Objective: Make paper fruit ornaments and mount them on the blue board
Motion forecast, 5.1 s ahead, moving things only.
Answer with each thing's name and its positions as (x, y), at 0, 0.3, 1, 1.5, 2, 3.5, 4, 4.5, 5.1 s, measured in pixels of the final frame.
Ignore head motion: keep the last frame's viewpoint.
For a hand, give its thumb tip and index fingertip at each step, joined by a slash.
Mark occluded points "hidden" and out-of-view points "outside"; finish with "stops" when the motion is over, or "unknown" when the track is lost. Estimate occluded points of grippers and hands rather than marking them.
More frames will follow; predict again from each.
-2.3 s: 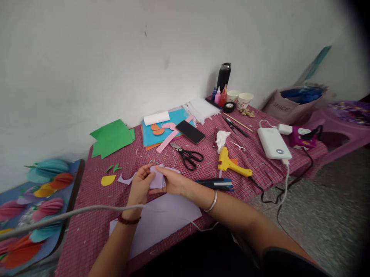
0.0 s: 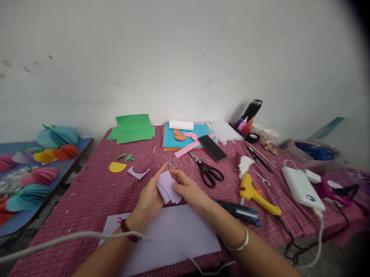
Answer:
stack of lilac paper cutouts: (168, 188) (165, 186) (168, 180) (167, 183) (173, 183) (180, 189) (169, 180) (168, 182) (170, 187)
left hand: (161, 173)/(166, 165) (158, 173)/(166, 164) (171, 180)/(162, 166) (168, 181)/(158, 162) (163, 173)/(168, 167) (171, 181)/(173, 181) (166, 177)/(164, 175) (170, 187)/(170, 168) (175, 197)/(176, 171)
right hand: (172, 188)/(167, 173) (171, 191)/(167, 173) (171, 188)/(173, 161) (170, 185)/(171, 181) (173, 176)/(174, 179) (168, 186)/(175, 192) (175, 172)/(161, 188) (173, 179)/(166, 188) (170, 187)/(167, 183)

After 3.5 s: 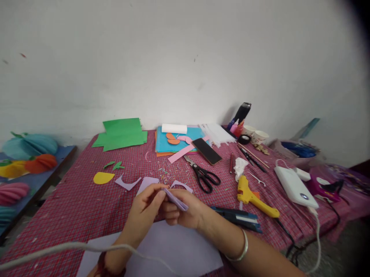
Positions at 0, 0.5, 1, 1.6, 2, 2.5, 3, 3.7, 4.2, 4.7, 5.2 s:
stack of lilac paper cutouts: (175, 199) (163, 189) (162, 192) (164, 198) (162, 191) (161, 192) (162, 192) (162, 192) (163, 192) stops
left hand: (165, 191)/(168, 191) (159, 186)/(157, 185) (164, 198)/(163, 176) (170, 209)/(170, 179) (157, 189)/(156, 174) (151, 181)/(155, 183) (155, 184)/(154, 183) (160, 188)/(158, 181) (162, 185)/(161, 189) (160, 186)/(156, 187) (161, 186)/(157, 188)
right hand: (162, 196)/(169, 202) (169, 180)/(154, 199) (167, 189)/(159, 199) (164, 199)/(160, 193) (161, 198)/(159, 190) (160, 201)/(159, 192) (160, 201)/(160, 192) (159, 200)/(160, 189) (155, 207)/(159, 187) (162, 198)/(157, 191) (162, 201)/(157, 193)

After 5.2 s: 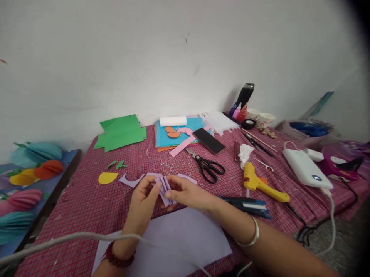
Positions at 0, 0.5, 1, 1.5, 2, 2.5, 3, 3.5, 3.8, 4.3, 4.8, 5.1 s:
left hand: (162, 182)/(160, 183) (166, 185)/(163, 189) (166, 186)/(163, 191) (166, 186)/(164, 190) (166, 186)/(164, 191) (167, 185)/(164, 191) (160, 182)/(158, 188) (158, 182)/(155, 188) (159, 182)/(155, 188) (156, 181)/(154, 186) (154, 182)/(149, 185) (156, 187)/(158, 180)
right hand: (164, 197)/(159, 189) (163, 192)/(159, 190) (166, 190)/(165, 193) (166, 190)/(169, 194) (164, 189)/(168, 194) (163, 192)/(164, 195) (163, 190)/(159, 182) (164, 188)/(158, 183) (164, 189)/(160, 183) (169, 195)/(161, 184) (172, 193)/(161, 181) (172, 189)/(159, 176)

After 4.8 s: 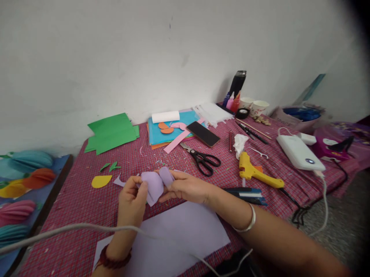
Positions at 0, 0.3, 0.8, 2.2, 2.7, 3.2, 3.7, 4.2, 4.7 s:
stack of lilac paper cutouts: (157, 185) (158, 186) (163, 194) (162, 185) (159, 193) (163, 191) (162, 192) (162, 193) (155, 192)
left hand: (148, 181)/(143, 185) (151, 186)/(152, 179) (168, 190)/(166, 198) (153, 183)/(151, 191) (157, 184)/(155, 194) (161, 186)/(158, 194) (157, 185)/(159, 192) (163, 188)/(158, 183) (155, 183)/(147, 180)
right hand: (166, 191)/(154, 180) (167, 187)/(153, 175) (167, 195)/(155, 176) (163, 199)/(151, 174) (163, 198)/(150, 178) (165, 196)/(150, 180) (163, 199)/(150, 182) (162, 205)/(151, 188) (157, 192)/(161, 187)

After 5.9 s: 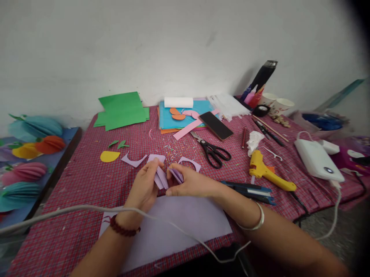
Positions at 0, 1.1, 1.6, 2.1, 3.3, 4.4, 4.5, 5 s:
stack of lilac paper cutouts: (166, 178) (166, 176) (171, 168) (170, 169) (167, 172) (169, 168) (171, 169) (167, 169)
left hand: (161, 157)/(163, 166) (164, 160)/(166, 160) (165, 172)/(160, 159) (164, 164)/(163, 154) (183, 175)/(177, 168) (172, 168)/(166, 160) (174, 168)/(168, 162) (179, 173)/(172, 169)
right hand: (163, 200)/(169, 181) (171, 176)/(173, 171) (178, 166)/(178, 163) (172, 173)/(169, 169) (170, 175)/(169, 164) (179, 156)/(170, 157) (176, 161)/(167, 161) (176, 161)/(172, 158)

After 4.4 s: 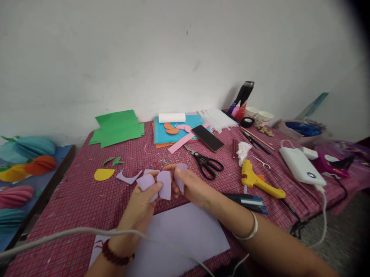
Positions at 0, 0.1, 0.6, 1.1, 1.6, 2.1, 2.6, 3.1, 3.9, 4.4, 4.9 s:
stack of lilac paper cutouts: (164, 183) (166, 184) (162, 184) (159, 187) (165, 184) (162, 191) (161, 191) (166, 185) (152, 180) (161, 189) (169, 179)
left hand: (166, 182)/(161, 175) (168, 182)/(163, 177) (174, 188)/(168, 183) (174, 188)/(167, 190) (173, 184)/(170, 185) (166, 180)/(167, 188) (166, 179)/(168, 188) (170, 185)/(163, 178) (166, 183)/(163, 177) (174, 189)/(170, 180) (173, 184)/(171, 177)
right hand: (173, 171)/(165, 172) (170, 176)/(162, 176) (170, 176)/(167, 173) (166, 187)/(157, 182) (169, 181)/(171, 183) (169, 181)/(171, 183) (168, 181)/(171, 183) (172, 168)/(169, 174) (170, 174)/(167, 174) (163, 190)/(161, 185) (168, 176)/(171, 178)

